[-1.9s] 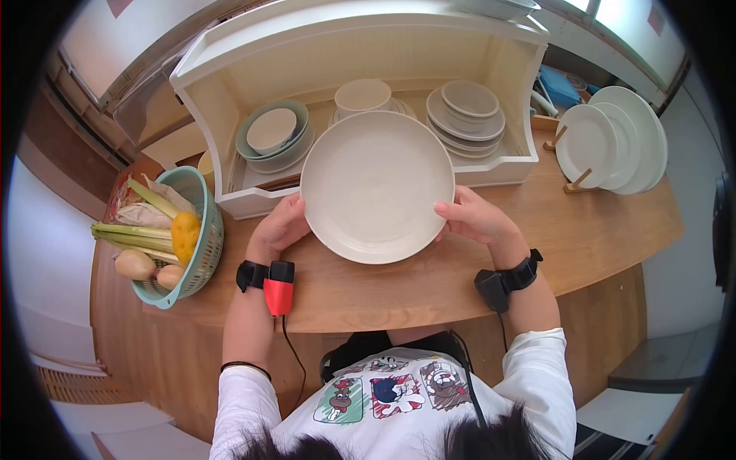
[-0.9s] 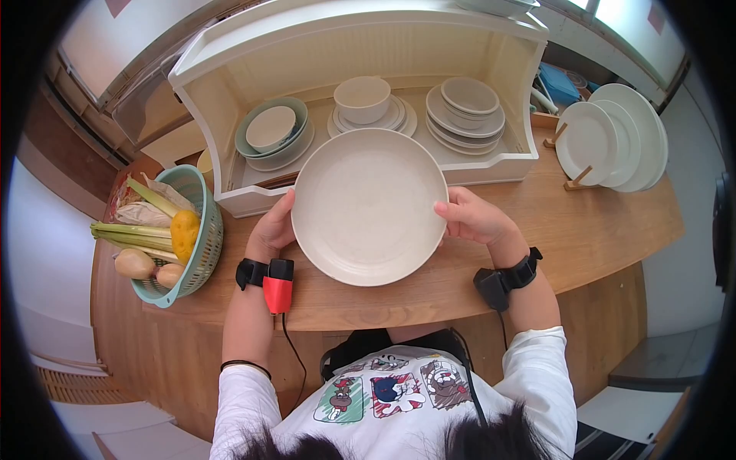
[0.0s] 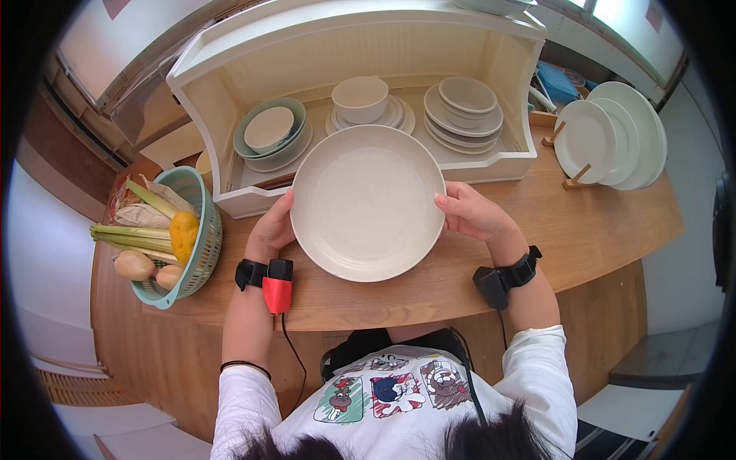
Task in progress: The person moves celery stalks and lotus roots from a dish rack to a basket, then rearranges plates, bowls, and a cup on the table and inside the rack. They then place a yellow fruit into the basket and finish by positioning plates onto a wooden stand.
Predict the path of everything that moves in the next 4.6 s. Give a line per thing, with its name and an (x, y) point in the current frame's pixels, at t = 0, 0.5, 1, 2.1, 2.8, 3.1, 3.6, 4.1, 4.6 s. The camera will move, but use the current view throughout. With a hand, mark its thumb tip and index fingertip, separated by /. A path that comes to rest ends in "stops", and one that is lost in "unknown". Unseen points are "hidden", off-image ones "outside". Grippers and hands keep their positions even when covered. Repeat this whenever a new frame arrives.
large cream deep plate: (368, 202) (369, 203) (366, 199) (362, 186) (376, 187) (375, 185) (373, 184) (374, 179) (376, 164)
left hand: (288, 188)/(319, 182) (290, 189)/(319, 183) (295, 196)/(322, 185) (298, 191)/(322, 180) (313, 187)/(332, 191) (316, 190)/(332, 189) (303, 178)/(332, 181) (305, 188)/(333, 191) (297, 179)/(328, 188)
right hand: (435, 191)/(415, 196) (435, 192)/(414, 194) (473, 153)/(466, 171) (469, 156)/(466, 175) (435, 195)/(425, 200) (433, 193)/(424, 199) (432, 192)/(424, 199) (433, 187)/(425, 195) (440, 178)/(428, 184)

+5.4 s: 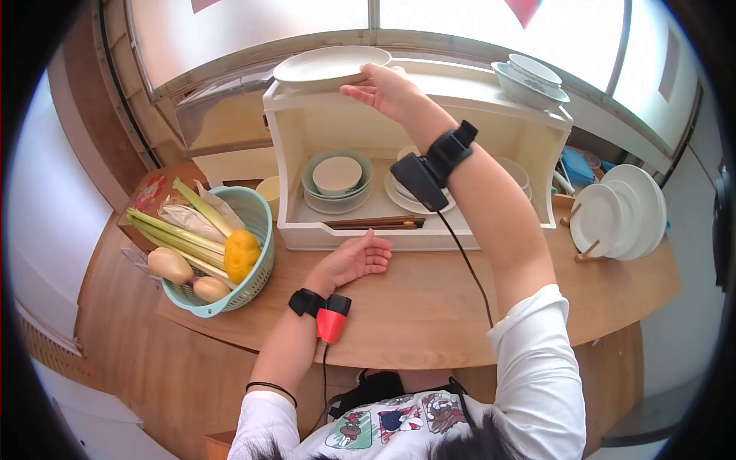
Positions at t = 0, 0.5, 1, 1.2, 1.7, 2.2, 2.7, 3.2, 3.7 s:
small flat white plate: (597, 220) (597, 220) (597, 220) (598, 220) (597, 220) (617, 150) (449, 84) (436, 81) (438, 80)
right hand: (362, 65)/(357, 74) (368, 69)/(364, 88) (558, 193)/(559, 193) (615, 215)/(626, 218) (613, 229)/(617, 232) (637, 187)/(627, 191) (485, 93)/(474, 96) (466, 85)/(454, 90) (466, 84)/(453, 97)

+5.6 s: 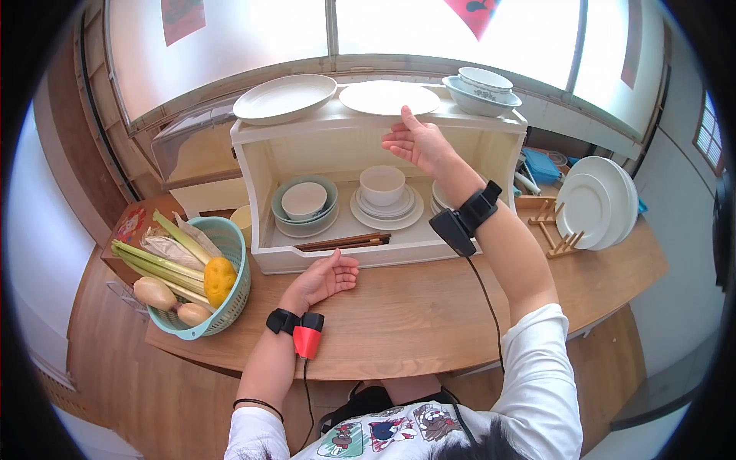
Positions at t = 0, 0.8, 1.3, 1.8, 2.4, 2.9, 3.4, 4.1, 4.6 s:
right hand: (405, 105)/(393, 130) (424, 108)/(412, 121) (493, 193)/(478, 201) (520, 230)/(511, 234) (511, 235)/(512, 248) (513, 237)/(514, 251) (515, 240)/(516, 255) (513, 240)/(514, 256) (506, 245)/(509, 261)

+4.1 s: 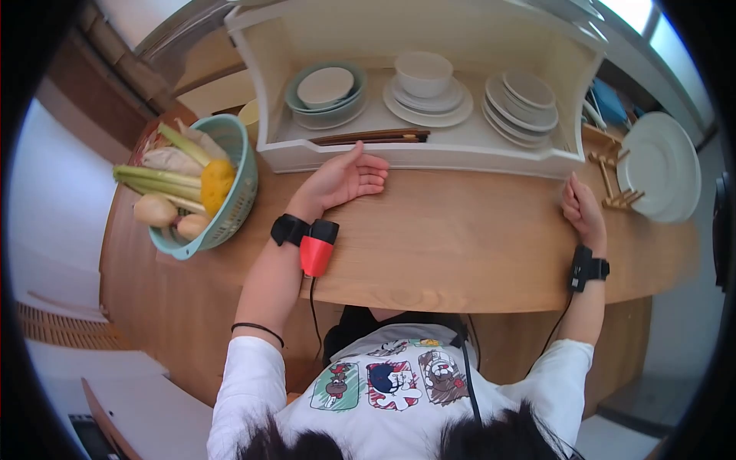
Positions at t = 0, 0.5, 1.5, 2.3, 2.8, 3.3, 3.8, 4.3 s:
white dish rack cabinet: (423, 75) (423, 75) (423, 75) (423, 75) (425, 65) (425, 49) (423, 42) (422, 42)
left hand: (358, 140)/(385, 165) (359, 142)/(384, 168) (350, 141)/(367, 166) (346, 139)/(366, 167) (344, 137)/(367, 163) stops
right hand: (574, 173)/(573, 193) (565, 177)/(566, 198) (522, 172)/(531, 172) (430, 168)/(443, 144) (424, 162)/(442, 139) (423, 139)/(442, 118) (415, 121)/(434, 103) (413, 116)/(429, 97)

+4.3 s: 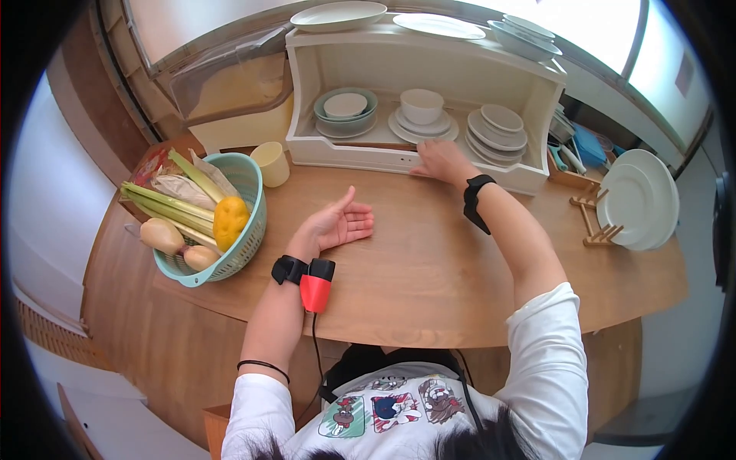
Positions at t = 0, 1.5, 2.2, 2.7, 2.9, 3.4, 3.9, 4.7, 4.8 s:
wooden plate stand: (598, 217) (598, 217) (598, 217) (598, 217) (598, 217) (599, 217) (597, 217) (581, 213) (579, 212)
right hand: (412, 170)/(426, 153) (497, 160)/(513, 163) (501, 166)/(515, 168) (519, 207)/(523, 220) (551, 202)/(548, 218) (596, 223)/(608, 228) (600, 227)/(600, 227) (580, 222)/(582, 223) (578, 222)/(581, 224)

